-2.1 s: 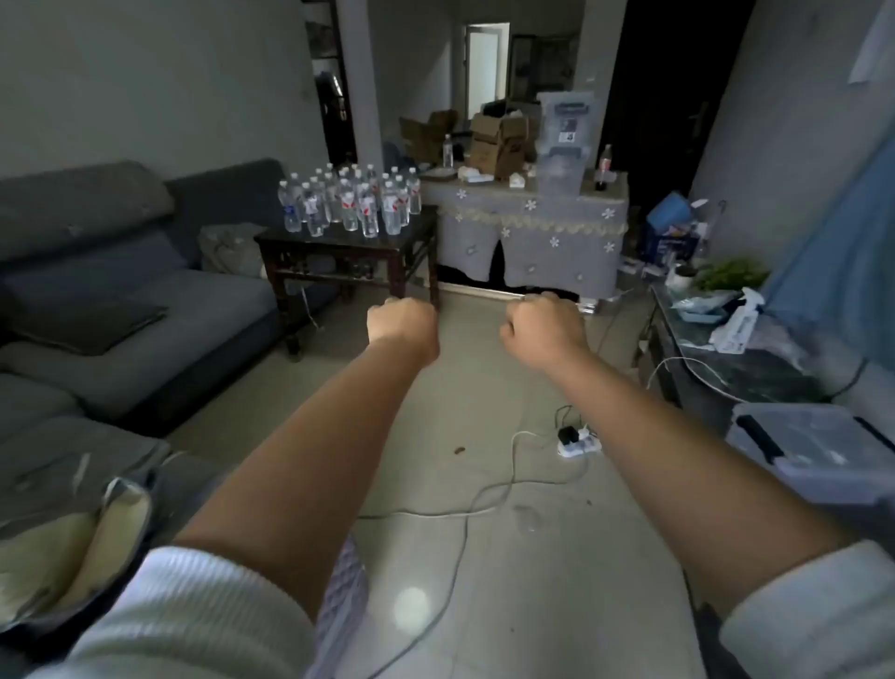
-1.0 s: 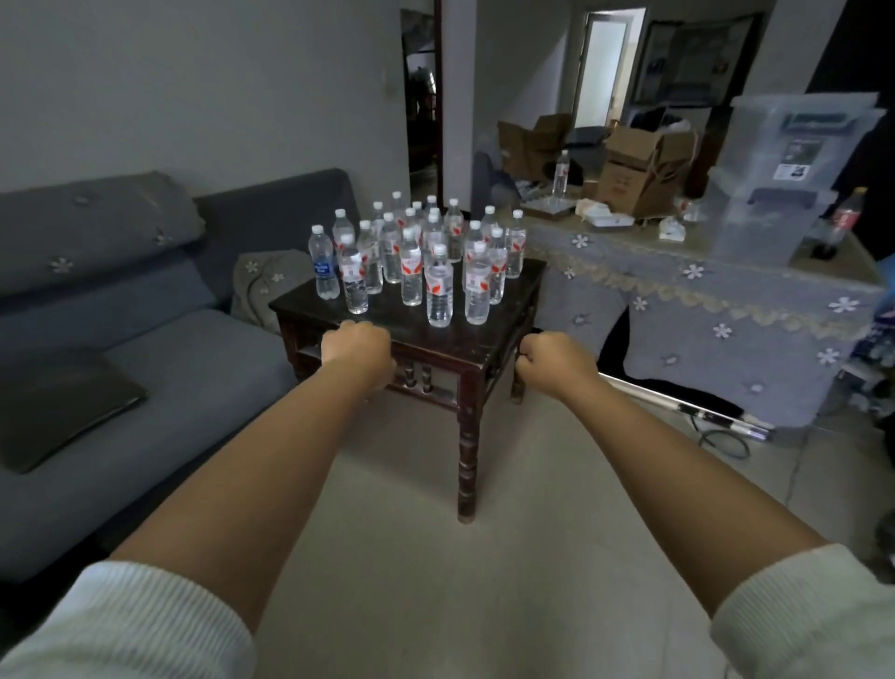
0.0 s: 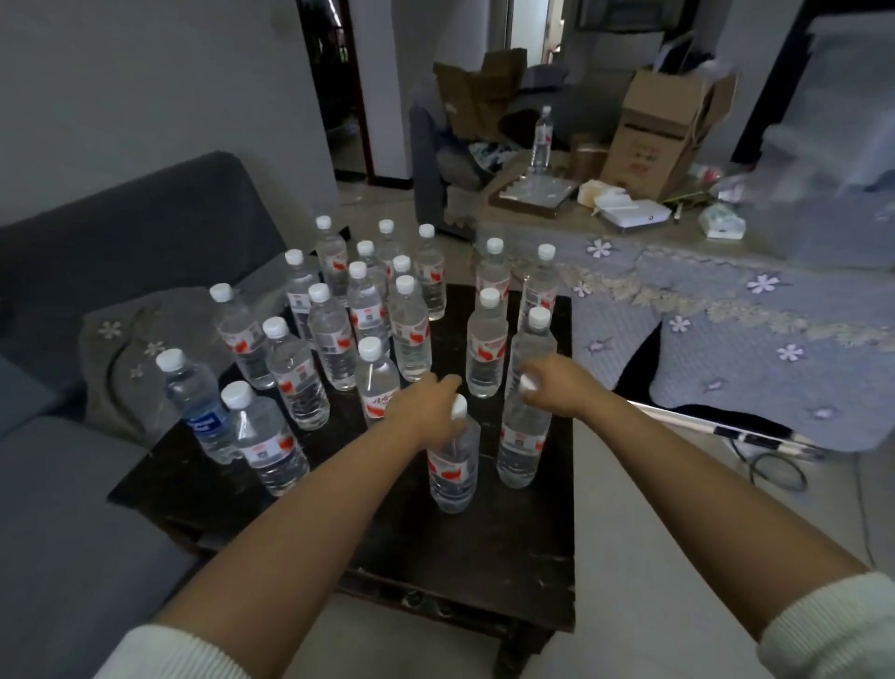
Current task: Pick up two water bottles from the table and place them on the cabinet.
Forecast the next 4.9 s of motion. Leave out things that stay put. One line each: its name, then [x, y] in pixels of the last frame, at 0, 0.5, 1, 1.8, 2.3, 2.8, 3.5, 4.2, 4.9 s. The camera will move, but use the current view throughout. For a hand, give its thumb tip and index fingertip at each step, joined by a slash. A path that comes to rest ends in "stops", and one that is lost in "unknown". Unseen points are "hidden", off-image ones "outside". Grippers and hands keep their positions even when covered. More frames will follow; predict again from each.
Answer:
clear water bottle with red label: [453, 461] [453, 452] [692, 536] hidden hidden hidden hidden hidden hidden
clear water bottle with red label: [523, 437] [536, 444] outside hidden hidden hidden hidden hidden hidden
left hand: [466, 419]/[457, 382] [466, 421]/[471, 409] [741, 550]/[750, 529] unknown
right hand: [521, 393]/[514, 363] [539, 425]/[540, 405] outside unknown

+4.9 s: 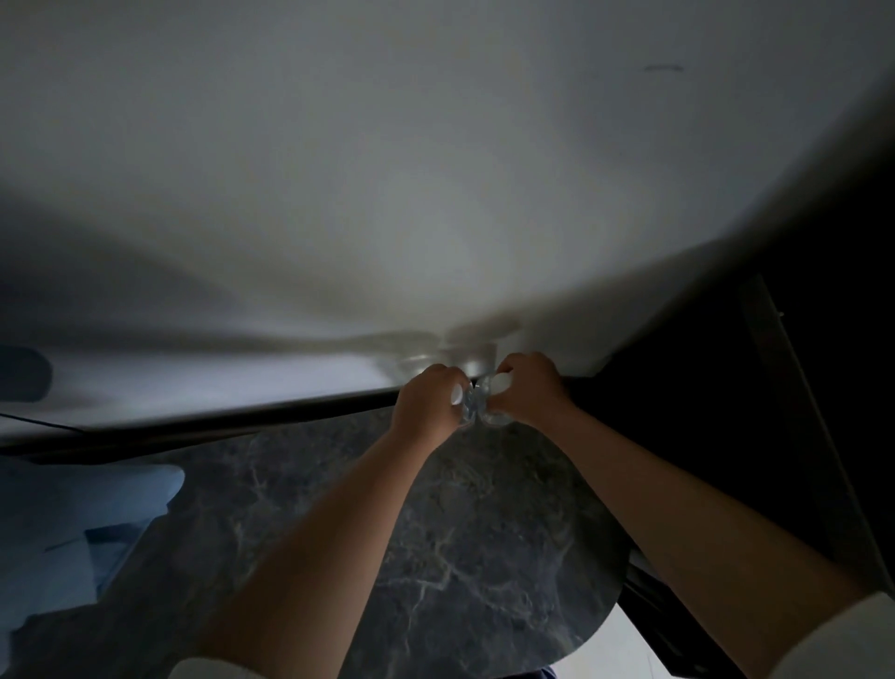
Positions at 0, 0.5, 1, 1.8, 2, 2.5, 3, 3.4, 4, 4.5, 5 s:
left hand: [459, 403]/[462, 384] [460, 397]/[463, 376] [435, 399]/[424, 353] unknown
right hand: [490, 396]/[501, 376] [491, 385]/[500, 379] [491, 369]/[505, 343] outside unknown

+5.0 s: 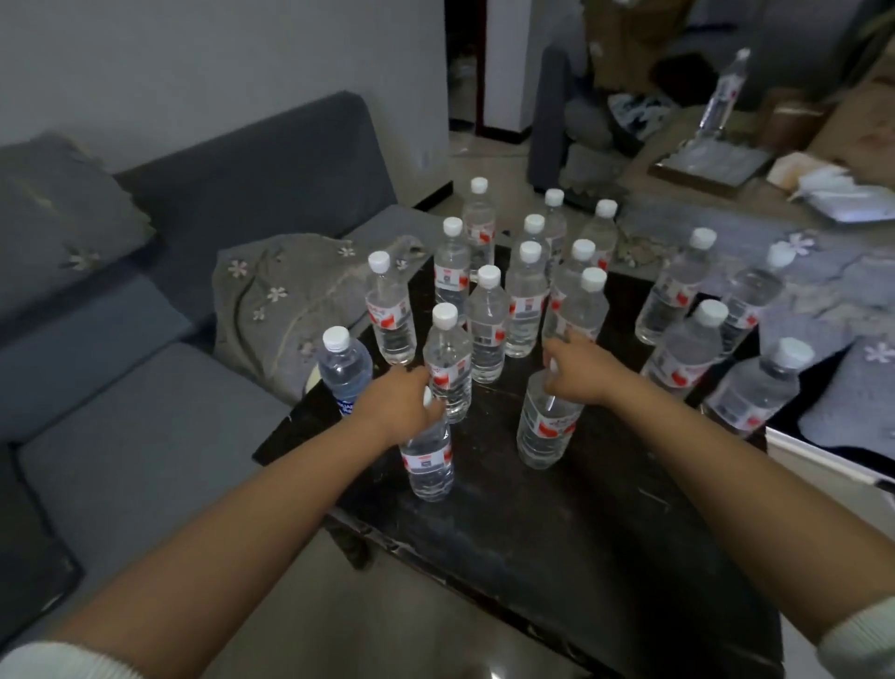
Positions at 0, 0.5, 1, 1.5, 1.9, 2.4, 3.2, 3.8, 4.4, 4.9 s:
clear water bottle with red and white label: [428, 451] [457, 450] [645, 521] outside hidden hidden hidden hidden hidden hidden
clear water bottle with red label: [548, 417] [565, 439] [809, 641] hidden hidden hidden hidden hidden hidden hidden
left hand: [445, 396]/[423, 380] [490, 414]/[483, 399] [720, 544]/[734, 546] outside unknown
right hand: [541, 378]/[543, 361] [574, 412]/[571, 393] [875, 621]/[879, 589] unknown

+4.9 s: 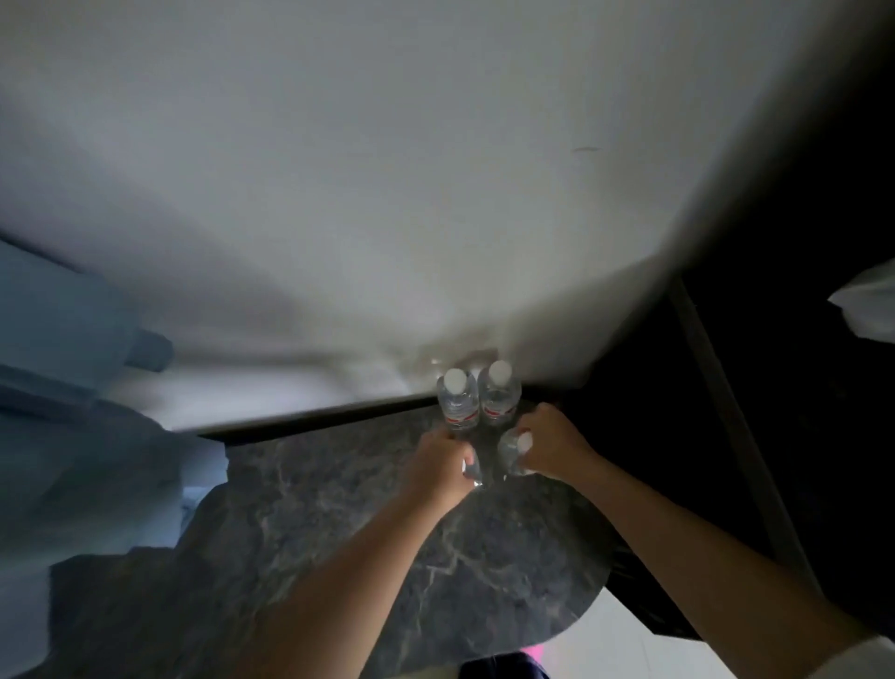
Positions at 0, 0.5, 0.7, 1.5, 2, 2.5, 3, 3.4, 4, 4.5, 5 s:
clear water bottle with red and white label: [470, 466] [484, 436] [484, 434] [475, 429] hidden hidden hidden hidden hidden hidden hidden
clear water bottle with red label: [516, 451] [507, 439] [506, 436] [511, 430] [527, 392] stops
left hand: [470, 468]/[472, 456] [488, 427]/[485, 419] [482, 427]/[485, 413] [476, 427]/[471, 409] [227, 578]/[235, 578] unknown
right hand: [506, 464]/[511, 442] [487, 433]/[502, 432] [492, 431]/[505, 427] [496, 425]/[495, 405] [307, 494]/[303, 472] outside unknown

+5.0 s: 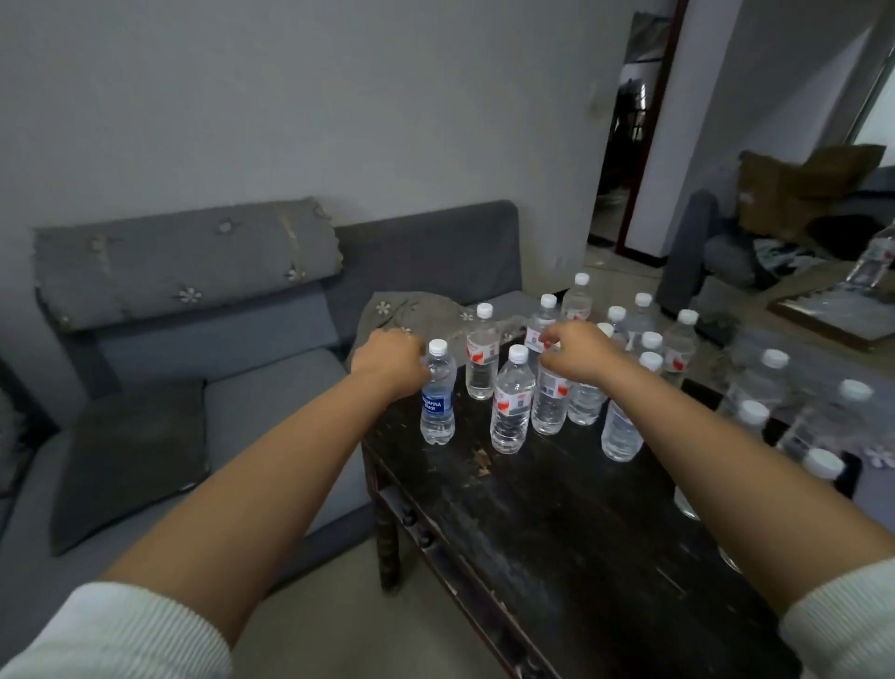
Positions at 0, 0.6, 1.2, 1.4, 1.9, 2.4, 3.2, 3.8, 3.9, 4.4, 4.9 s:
water bottle with blue label: [438, 395] [434, 390] [434, 394] [432, 394] [481, 470] outside hidden hidden hidden hidden hidden
clear water bottle with red label: [512, 402] [507, 400] [505, 403] [497, 416] [496, 585] hidden hidden hidden hidden hidden hidden
left hand: [424, 363]/[417, 351] [439, 354]/[452, 342] [449, 361]/[453, 356] [445, 362]/[449, 358] [499, 451]/[513, 444] outside unknown
right hand: [543, 354]/[538, 342] [494, 352]/[512, 349] [498, 363]/[517, 355] [490, 385]/[509, 382] [501, 520]/[532, 528] unknown

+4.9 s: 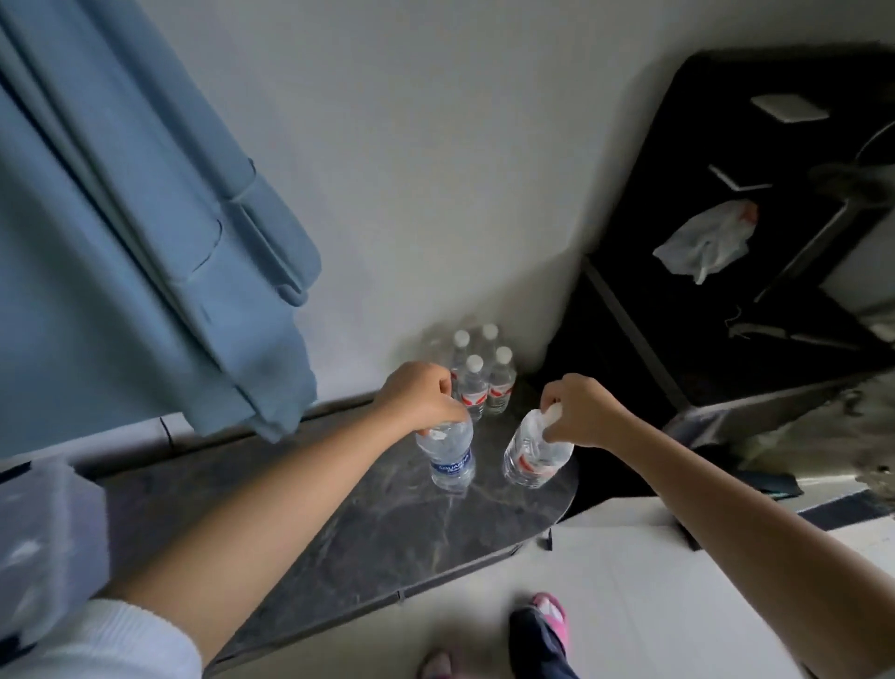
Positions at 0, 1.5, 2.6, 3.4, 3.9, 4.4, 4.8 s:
water bottle with blue label: [447, 448] [492, 388] [486, 388] hidden hidden hidden hidden
clear water bottle with red label: [537, 448] [510, 372] [516, 380] hidden hidden hidden hidden
left hand: [452, 411]/[444, 404] [492, 390]/[481, 391] [446, 375]/[436, 375] outside unknown
right hand: [543, 426]/[538, 406] [508, 373]/[501, 369] [487, 357]/[484, 355] outside unknown

